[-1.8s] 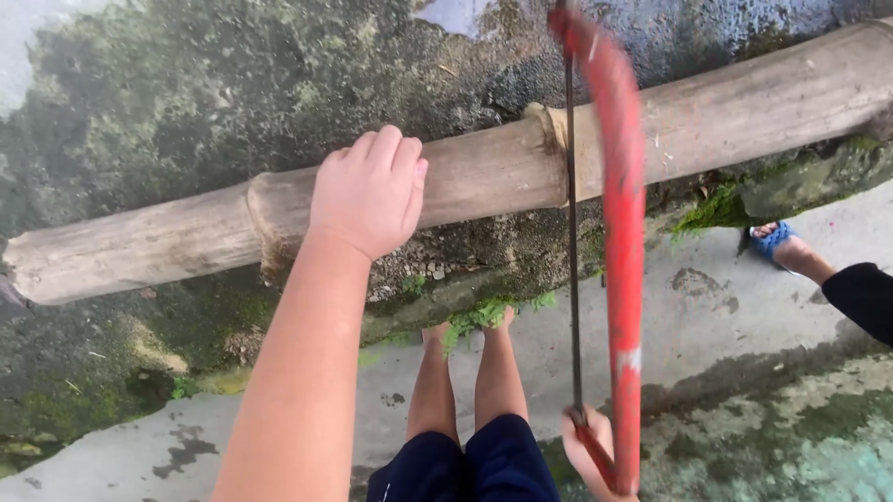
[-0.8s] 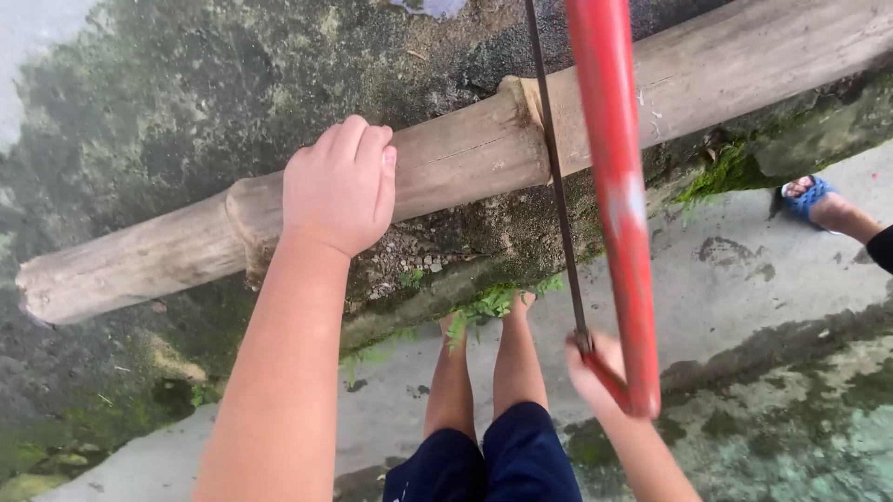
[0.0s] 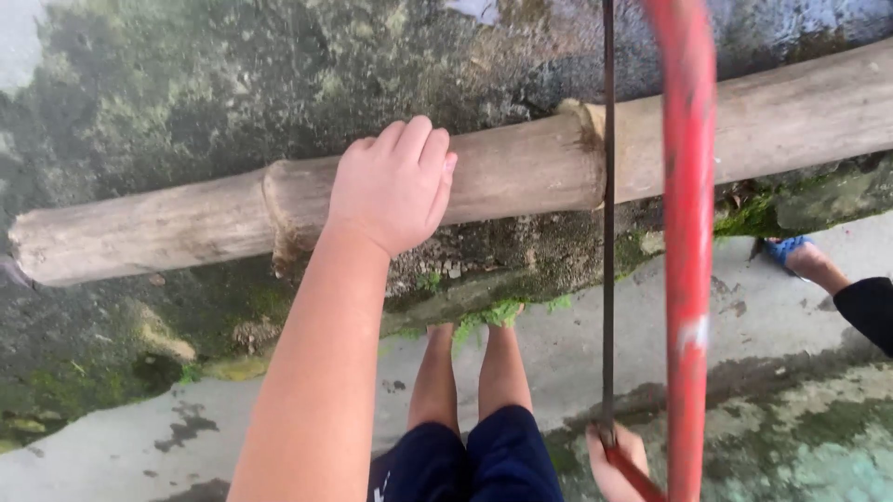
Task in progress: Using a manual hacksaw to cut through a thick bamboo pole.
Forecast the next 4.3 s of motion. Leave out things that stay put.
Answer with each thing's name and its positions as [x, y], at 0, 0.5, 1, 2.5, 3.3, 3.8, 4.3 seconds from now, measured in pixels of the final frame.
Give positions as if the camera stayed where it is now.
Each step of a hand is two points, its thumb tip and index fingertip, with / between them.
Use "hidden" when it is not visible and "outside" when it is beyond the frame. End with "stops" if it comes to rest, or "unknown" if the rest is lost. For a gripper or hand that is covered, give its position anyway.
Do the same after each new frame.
red hacksaw: [688, 202] [675, 254] [729, 203] [688, 177] [681, 96] [620, 259] [632, 173]
right hand: [592, 421]/[599, 444] [579, 419]/[587, 438] [574, 420]/[580, 433] [585, 386]/[596, 407] [580, 332]/[582, 355] [574, 392]/[580, 403] [568, 337]/[571, 349]

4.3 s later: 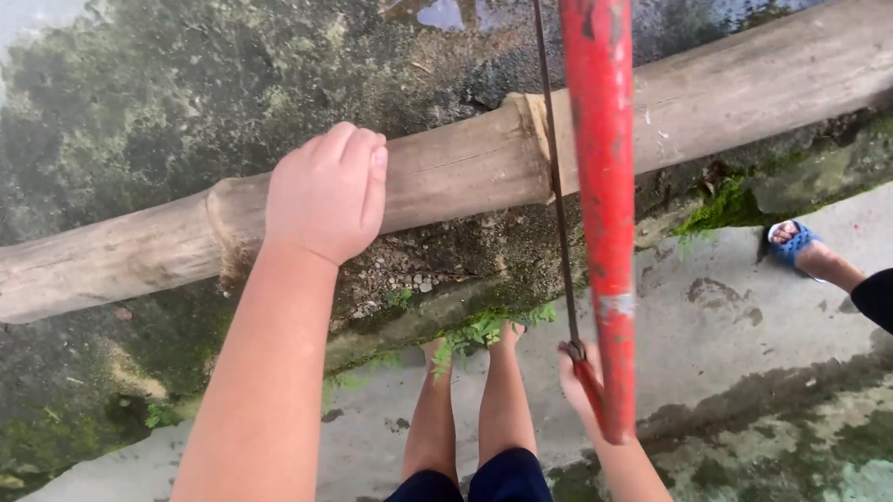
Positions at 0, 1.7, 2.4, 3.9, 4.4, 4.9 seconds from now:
red hacksaw: [607, 174] hidden [615, 220] [684, 90] [687, 104] [651, 124]
left hand: [376, 151]/[381, 151] [383, 145]/[382, 148] [376, 147]/[380, 154] [381, 154]/[375, 160] [380, 155]/[374, 156] [390, 168]/[379, 158]

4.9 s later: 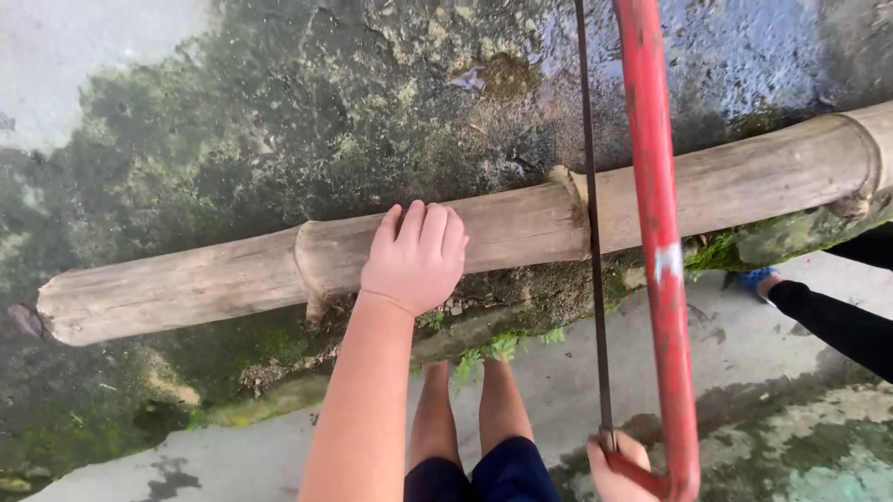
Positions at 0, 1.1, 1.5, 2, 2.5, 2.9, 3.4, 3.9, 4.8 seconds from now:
red hacksaw: [656, 188] [669, 146] [671, 165] [675, 206] [627, 204] [661, 219] [590, 225] [678, 128] [626, 87]
thick bamboo pole: [516, 227] [511, 219] [511, 224] [511, 225] [514, 224] [518, 229] [496, 156] [522, 132] [520, 131]
left hand: [463, 229]/[452, 219] [472, 226]/[454, 191] [453, 217]/[446, 192] [446, 206]/[438, 213] [443, 200]/[436, 207] [447, 191]/[433, 212] [373, 68]/[372, 100] [452, 117]/[436, 101] [448, 121]/[432, 101]
right hand: [594, 438]/[607, 460] [604, 364]/[627, 379] [596, 392]/[618, 408] [579, 411]/[601, 433] [570, 356]/[574, 351] [571, 368]/[570, 391] [603, 411]/[617, 427] [606, 406]/[617, 422] [618, 319]/[614, 314]

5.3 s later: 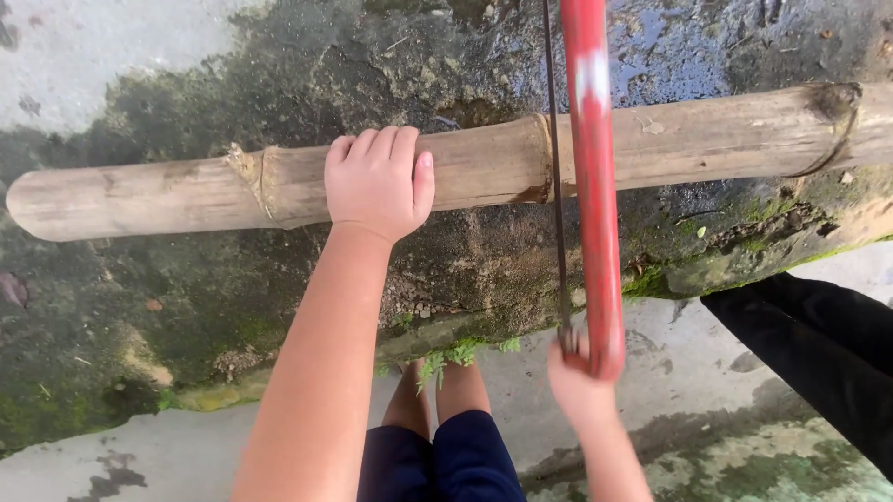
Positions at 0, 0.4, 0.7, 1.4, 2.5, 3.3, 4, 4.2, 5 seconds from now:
red hacksaw: [593, 139] [591, 160] [619, 127] [615, 156] [668, 140] [635, 126] [623, 150] [658, 111] [633, 145]
thick bamboo pole: [481, 166] [480, 170] [475, 168] [478, 171] [476, 122] [481, 134] [476, 146] [476, 145] [471, 153]
left hand: [420, 151]/[412, 142] [417, 158]/[410, 151] [423, 161]/[411, 141] [423, 162]/[411, 146] [403, 111]/[398, 120] [409, 126]/[403, 119] [403, 139]/[396, 140] [402, 134]/[397, 137] [400, 146]/[394, 145]
right hand: [554, 343]/[556, 340] [580, 375]/[579, 375] [555, 298]/[551, 310] [559, 319]/[556, 327] [562, 356]/[568, 378] [560, 293]/[558, 310] [566, 346]/[567, 363] [561, 278]/[567, 296] [569, 362]/[566, 376]

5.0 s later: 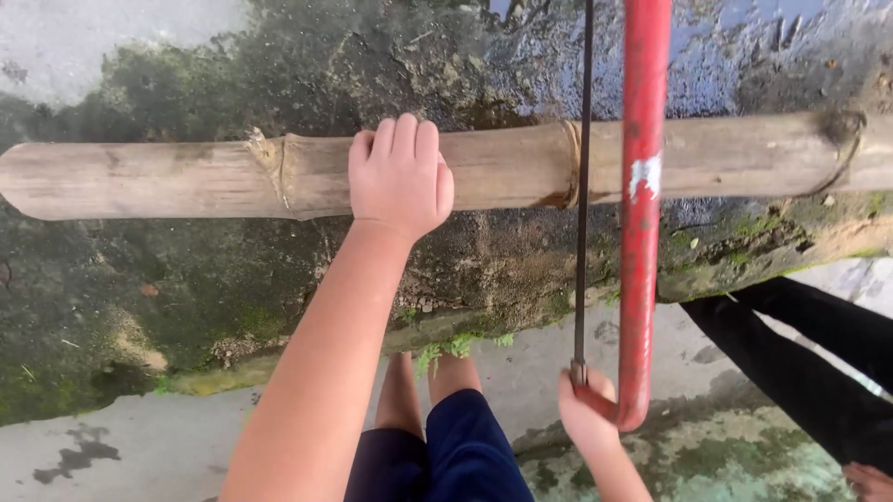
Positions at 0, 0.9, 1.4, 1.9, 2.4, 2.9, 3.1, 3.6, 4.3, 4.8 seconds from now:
red hacksaw: [643, 160] [651, 135] [681, 127] [600, 145] [666, 173] [665, 147] [658, 131] [601, 93] [624, 49] [617, 87]
thick bamboo pole: [502, 167] [500, 168] [503, 154] [496, 185] [496, 191] [504, 126] [504, 122] [508, 103] [516, 88] [507, 100]
left hand: [431, 155]/[425, 154] [433, 157]/[426, 156] [429, 143]/[421, 140] [421, 181]/[421, 177] [426, 184]/[423, 176] [423, 117]/[417, 115] [430, 111]/[421, 102] [428, 95]/[429, 72] [445, 90]/[435, 57] [439, 102]/[432, 64]
right hand: [566, 363]/[562, 376] [573, 294]/[570, 307] [563, 281]/[566, 300] [610, 345]/[604, 325] [553, 340]/[545, 358] [568, 300]/[573, 320] [570, 301]/[574, 322] [578, 291]/[592, 293] [603, 305]/[610, 323] [573, 233]/[570, 243]

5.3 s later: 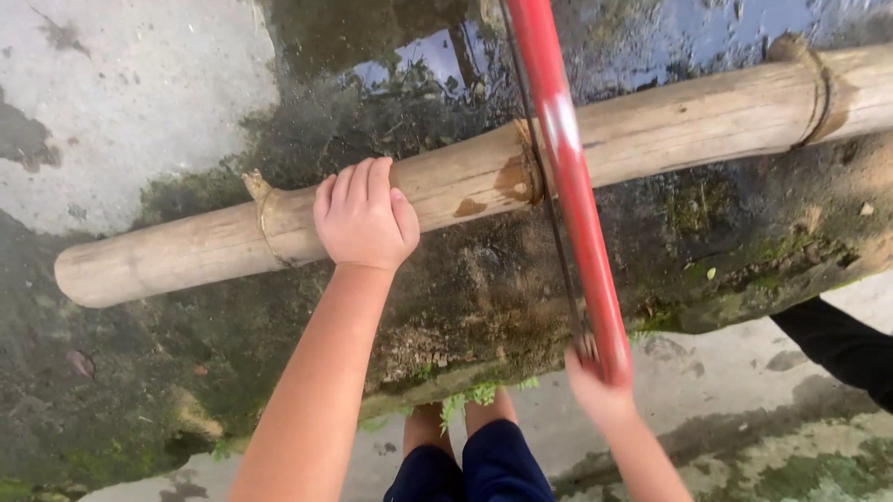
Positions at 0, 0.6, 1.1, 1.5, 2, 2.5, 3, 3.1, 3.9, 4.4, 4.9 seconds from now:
red hacksaw: [565, 153] [543, 124] [573, 130] [582, 131] [563, 148] [603, 135] [632, 117] [607, 99] [609, 100] [626, 68] [626, 90]
thick bamboo pole: [467, 179] [458, 169] [454, 157] [456, 141] [452, 140] [448, 133] [452, 134] [454, 145] [451, 134] stops
left hand: [395, 192]/[389, 163] [388, 178]/[379, 153] [385, 160]/[378, 139] [389, 148]/[381, 133] [382, 149]/[381, 128] stops
right hand: [566, 342]/[570, 339] [560, 340]/[566, 350] [550, 286]/[548, 283] [556, 314]/[567, 318] [574, 343]/[574, 340] [572, 339]/[574, 346] [560, 311]/[565, 326] [545, 250]/[550, 266] [557, 300]/[566, 310] [541, 258]/[560, 273] [547, 263]/[553, 274]

